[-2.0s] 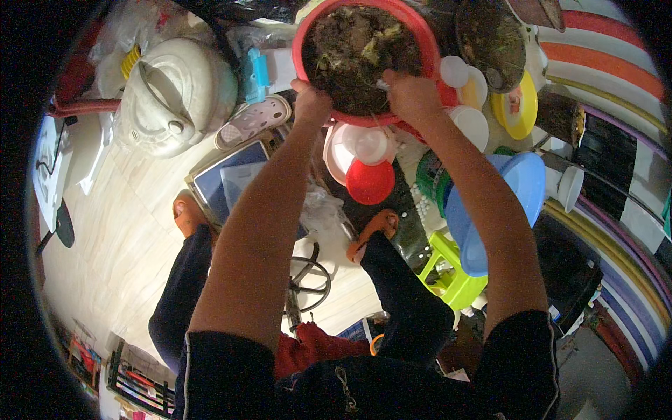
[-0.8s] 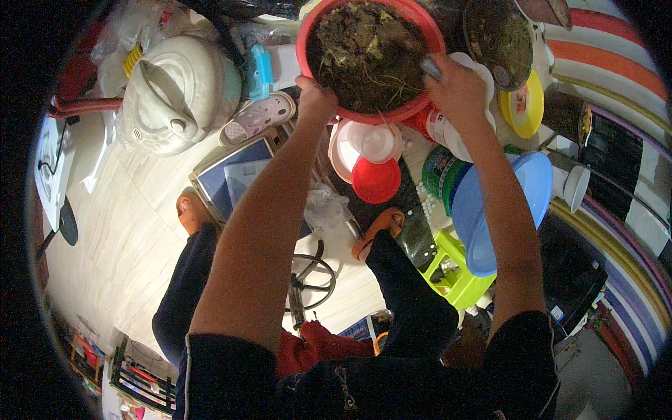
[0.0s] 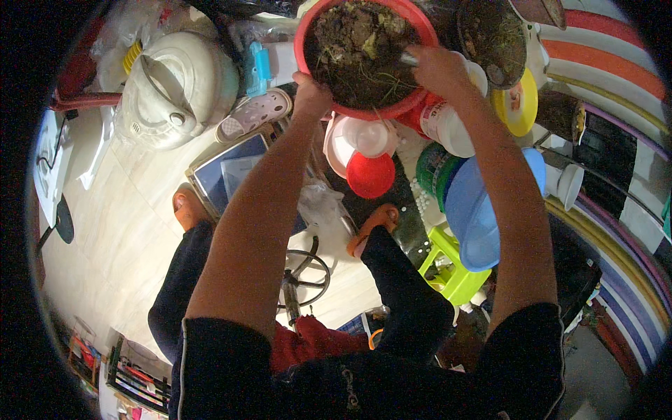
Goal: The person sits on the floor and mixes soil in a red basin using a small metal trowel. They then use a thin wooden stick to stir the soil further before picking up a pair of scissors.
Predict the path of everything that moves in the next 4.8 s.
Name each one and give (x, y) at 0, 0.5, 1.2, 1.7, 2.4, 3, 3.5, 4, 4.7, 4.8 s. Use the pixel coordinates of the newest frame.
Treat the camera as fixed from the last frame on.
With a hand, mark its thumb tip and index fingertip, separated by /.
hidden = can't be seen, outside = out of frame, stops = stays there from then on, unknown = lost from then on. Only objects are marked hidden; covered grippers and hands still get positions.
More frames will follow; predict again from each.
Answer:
small metal trowel: (406, 59) (441, 54) (427, 67) (428, 59) (395, 62) (404, 79) (423, 64) (372, 82) (397, 45) (408, 54)
left hand: (324, 88)/(312, 86) (328, 85)/(309, 81) (321, 79)/(314, 84) (320, 83)/(316, 88) (318, 109)/(314, 98) (323, 85)/(313, 84) (318, 91)/(302, 83) (321, 80)/(307, 82) stops
right hand: (416, 69)/(411, 53) (436, 69)/(445, 66) (426, 75)/(435, 67) (430, 68)/(437, 56) (400, 72)/(401, 54) (396, 80)/(400, 68) (406, 61)/(410, 55) (365, 84)/(366, 71) (380, 43)/(385, 41) (390, 52)/(395, 49)

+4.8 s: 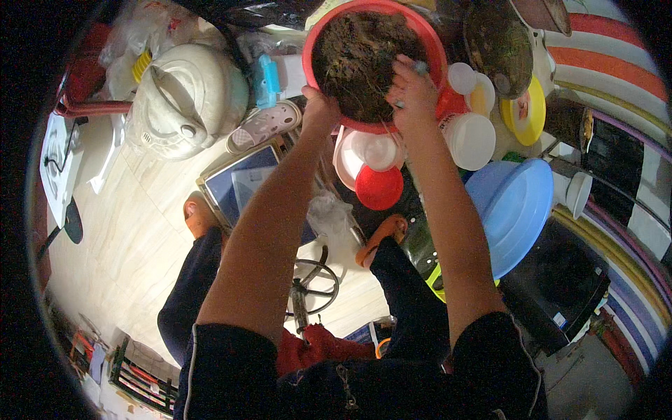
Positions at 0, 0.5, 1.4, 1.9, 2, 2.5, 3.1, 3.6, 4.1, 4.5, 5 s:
small metal trowel: (415, 67) (390, 62) (439, 93) (447, 101) (456, 90) (437, 50) (422, 64) (436, 77) (443, 55) (446, 65) (436, 65)
right hand: (397, 65)/(402, 62) (381, 64)/(385, 55) (432, 95)/(434, 86) (441, 105)/(447, 94) (453, 94)/(458, 88) (442, 66)/(450, 53) (420, 76)/(426, 71) (426, 88)/(431, 85) (429, 65)/(435, 64) (439, 72)/(446, 63) (430, 76)/(434, 67)

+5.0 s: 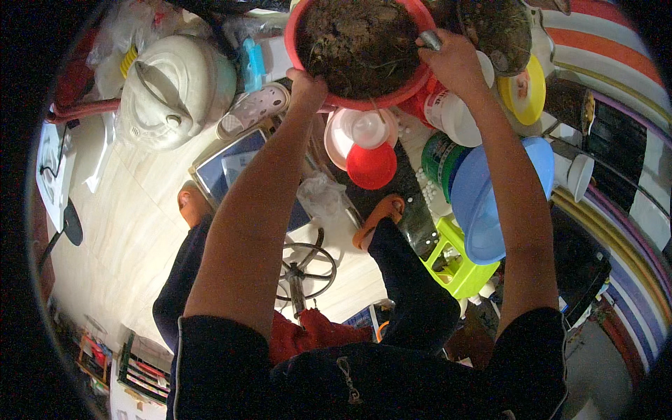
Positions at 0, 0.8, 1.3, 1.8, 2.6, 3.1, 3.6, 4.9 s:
small metal trowel: (426, 40) (446, 43) (418, 60) (398, 82) (408, 107) (413, 84) (452, 76) (398, 46)
thin wooden stick: (377, 110) (377, 110) (377, 110) (377, 110) (377, 110) (377, 110) hidden (347, 166)
left hand: (321, 81)/(303, 73) (324, 81)/(306, 74) (324, 81)/(305, 75) (322, 78)/(305, 75) (323, 76)/(304, 72) (361, 129)/(351, 110) (361, 108)/(365, 103) (305, 210)/(314, 201)
right hand: (420, 50)/(424, 42) (436, 52)/(444, 57) (410, 75)/(416, 72) (383, 93)/(396, 88) (396, 106)/(411, 100) (410, 89)/(419, 72) (446, 79)/(451, 71) (387, 55)/(405, 60)

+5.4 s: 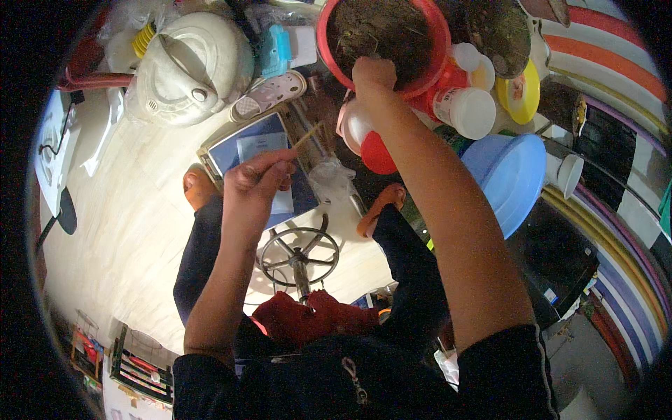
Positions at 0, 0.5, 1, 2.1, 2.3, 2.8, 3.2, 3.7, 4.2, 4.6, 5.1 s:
small metal trowel: (373, 57) (375, 74) (363, 68) (422, 69) (435, 66) (425, 64) (444, 79) (384, 50) (383, 49) (384, 59) (394, 64)
thin wooden stick: (304, 139) (301, 126) (264, 120) (285, 124) (290, 123) (303, 116) (313, 124) (299, 130) (317, 134) (317, 146) (310, 142)
left hand: (285, 165)/(294, 156) (273, 157)/(280, 150) (249, 153)/(261, 142) (260, 163)/(273, 153) (264, 162)/(276, 152) (276, 153)/(289, 146) (285, 160)/(299, 150) (276, 162)/(287, 157) (291, 174)/(304, 167) (295, 181)/(304, 175) (285, 184)/(296, 174)
right hand: (362, 65)/(362, 67) (360, 72)/(365, 76) (356, 65)/(356, 74) (411, 54)/(417, 68) (431, 51)/(434, 65) (411, 59)/(420, 75) (430, 78)/(432, 85) (371, 59)/(382, 59) (374, 58)/(380, 59) (371, 57)/(382, 62) (380, 59)/(386, 65)

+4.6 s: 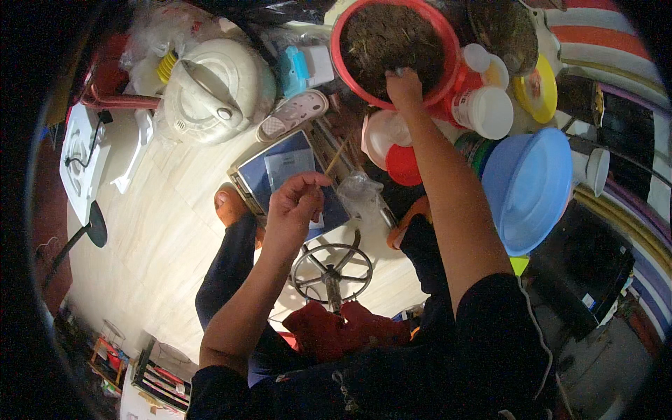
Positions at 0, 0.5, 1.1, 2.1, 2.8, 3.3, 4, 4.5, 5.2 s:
small metal trowel: (399, 71) (410, 76) (450, 64) (418, 81) (445, 66) (429, 36) (445, 33) (403, 60) (407, 46)
thin wooden stick: (338, 154) (331, 152) (360, 148) (355, 159) (350, 151) (352, 148) (353, 153) (362, 154) (363, 151)
left hand: (318, 189)/(328, 184) (309, 193)/(320, 183) (328, 196)/(340, 190) (322, 206)/(332, 198) (318, 202)/(331, 193) (322, 195)/(331, 191) (323, 201)/(332, 188) (327, 207)/(337, 188) (327, 206)/(336, 185)
right hand: (387, 71)/(398, 75) (396, 73)/(403, 78) (434, 62)/(441, 69) (406, 91)/(414, 80) (430, 66)/(445, 64) (441, 42)/(430, 25) (451, 33)/(437, 19) (416, 70)/(411, 61) (419, 54)/(415, 48)

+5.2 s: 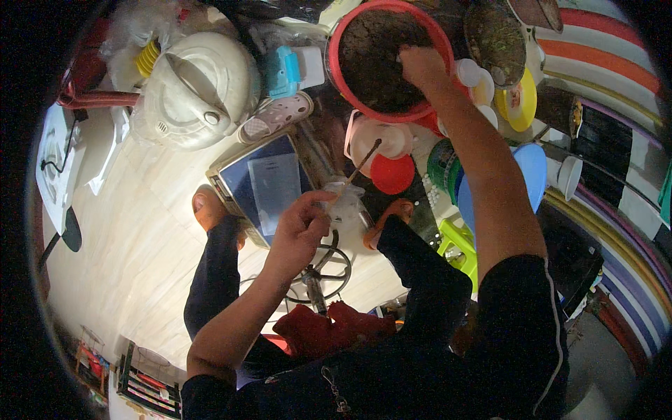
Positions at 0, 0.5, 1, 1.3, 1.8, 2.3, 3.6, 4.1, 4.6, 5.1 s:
small metal trowel: (400, 56) (426, 55) (377, 71) (426, 78) (423, 50) (384, 31) (368, 66) (380, 60) (440, 87) (428, 63)
thin wooden stick: (358, 167) (352, 172) (359, 165) (356, 174) (373, 169) (358, 169) (364, 176) (319, 181) (331, 175) (331, 179)
left hand: (323, 221)/(331, 200) (320, 221)/(328, 201) (324, 221)/(333, 200) (324, 222)/(334, 204) (337, 217)/(347, 200) (323, 219)/(332, 199) (326, 223)/(336, 203) (304, 210)/(308, 192) (318, 206)/(322, 186) (316, 209)/(323, 191)
right hand: (411, 66)/(407, 59) (437, 66)/(430, 50) (388, 81)/(385, 70) (424, 86)/(427, 77) (419, 57)/(422, 56) (385, 45)/(390, 33) (363, 75)/(370, 74) (364, 77)/(369, 77) (432, 74)/(438, 84) (423, 80)/(430, 81)

